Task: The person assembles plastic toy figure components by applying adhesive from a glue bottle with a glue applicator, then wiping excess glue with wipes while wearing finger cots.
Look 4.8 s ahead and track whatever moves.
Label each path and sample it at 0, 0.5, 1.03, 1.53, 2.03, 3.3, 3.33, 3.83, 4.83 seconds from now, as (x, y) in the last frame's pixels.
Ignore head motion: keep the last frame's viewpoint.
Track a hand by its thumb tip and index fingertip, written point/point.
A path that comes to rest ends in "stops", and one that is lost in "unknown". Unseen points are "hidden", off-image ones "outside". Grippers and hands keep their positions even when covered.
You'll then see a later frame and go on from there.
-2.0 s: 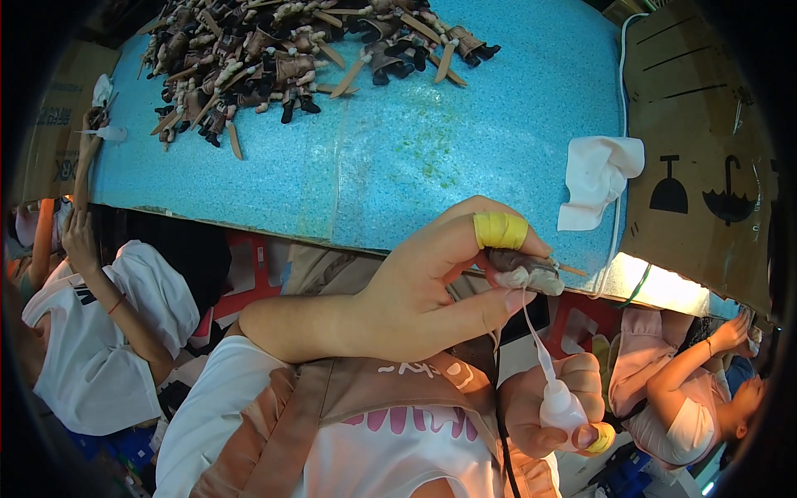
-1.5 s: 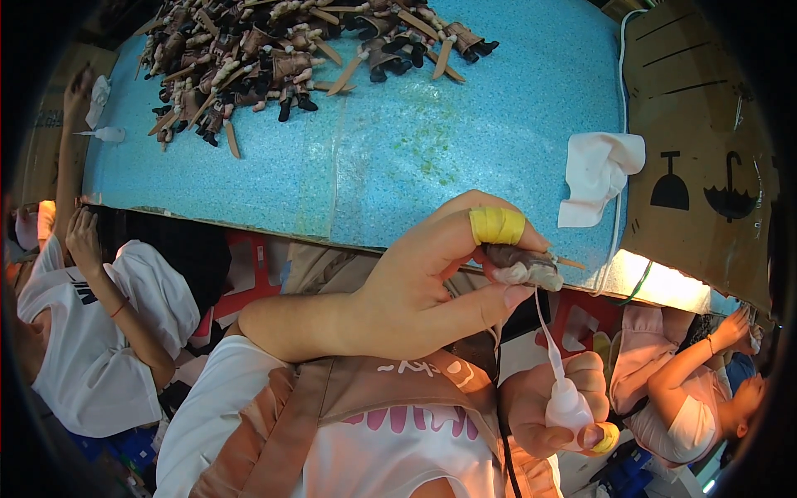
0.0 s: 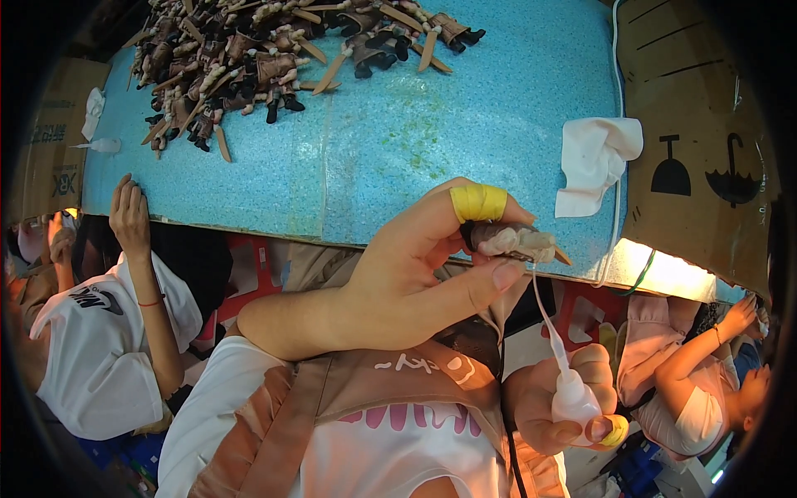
brown toy figure with sword: (508, 240) (507, 245) (458, 219) (473, 213) (492, 252) (533, 308) (533, 308) (509, 295) (524, 278)
white glue bottle with long nozzle: (575, 400) (574, 396) (544, 165) (554, 151) stops
cardboard box with flap: (699, 144) (699, 144) (699, 144) (703, 157) (735, 188) (710, 152) stops
left hand: (500, 278)/(521, 221) (501, 285)/(518, 218) (457, 265)/(470, 196) (469, 237)/(467, 184) (491, 277)/(497, 223) (504, 311)/(546, 271) (505, 310)/(548, 270) (506, 319)/(531, 269) (501, 300)/(516, 262)
right hand: (566, 433)/(594, 419) (566, 433)/(593, 413) (525, 178)/(554, 153) (678, 205)/(683, 205) (690, 236)/(700, 232) (523, 324)/(556, 325) (523, 324)/(553, 329) (523, 310)/(541, 295) (529, 308)/(556, 284)

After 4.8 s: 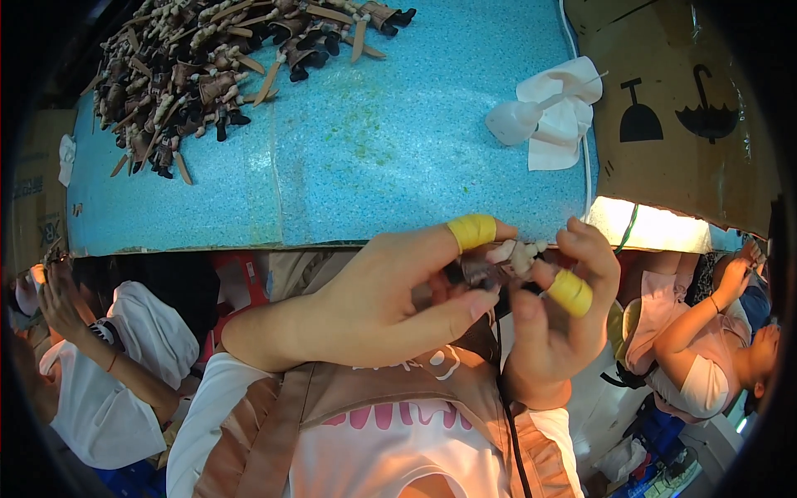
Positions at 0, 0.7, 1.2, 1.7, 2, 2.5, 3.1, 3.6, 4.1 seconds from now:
brown toy figure with sword: (496, 265) (488, 285) (490, 288) (492, 293) (490, 291) (514, 274) (511, 290) (531, 285) (544, 307)
left hand: (472, 292)/(488, 247) (497, 343)/(510, 245) (494, 364)/(505, 247) (497, 352)/(496, 255) (495, 350)/(497, 255) (507, 324)/(519, 193) (511, 304)/(546, 227) (529, 298)/(565, 234) (527, 320)/(590, 287)
right hand: (506, 296)/(532, 268) (445, 362)/(520, 249) (458, 363)/(520, 260) (457, 367)/(519, 266) (463, 361)/(528, 259) (501, 300)/(536, 262) (517, 296)/(538, 285) (530, 289)/(557, 288) (540, 315)/(576, 279)

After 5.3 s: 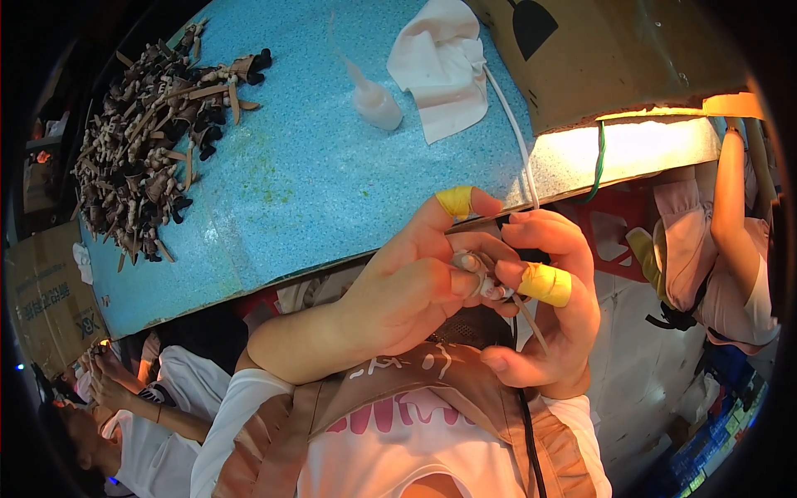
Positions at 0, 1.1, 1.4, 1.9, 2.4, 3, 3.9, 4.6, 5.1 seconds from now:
brown toy figure with sword: (481, 276) (465, 291) (374, 259) hidden hidden hidden hidden hidden hidden
white glue bottle with long nozzle: (376, 105) (376, 105) (376, 105) (376, 105) (521, 231) (483, 381) (465, 373) (466, 372) (494, 368)
brown toy figure with sword: (242, 67) (242, 67) (242, 67) (264, 86) (311, 125) (355, 233) (355, 240) (360, 242) (346, 237)
left hand: (466, 283)/(495, 199) (453, 352)/(474, 237) (365, 311)/(378, 216) (270, 65)/(241, 45) (295, 144)/(336, 106) (393, 263)/(391, 203) (390, 274)/(389, 210) (394, 274)/(391, 216) (385, 272)/(380, 212)
right hand: (470, 362)/(497, 276) (449, 359)/(486, 250) (455, 385)/(434, 232) (373, 186)/(371, 134) (520, 256)/(540, 188) (525, 407)/(531, 376) (513, 417)/(509, 380) (521, 400)/(527, 379) (543, 396)/(546, 371)

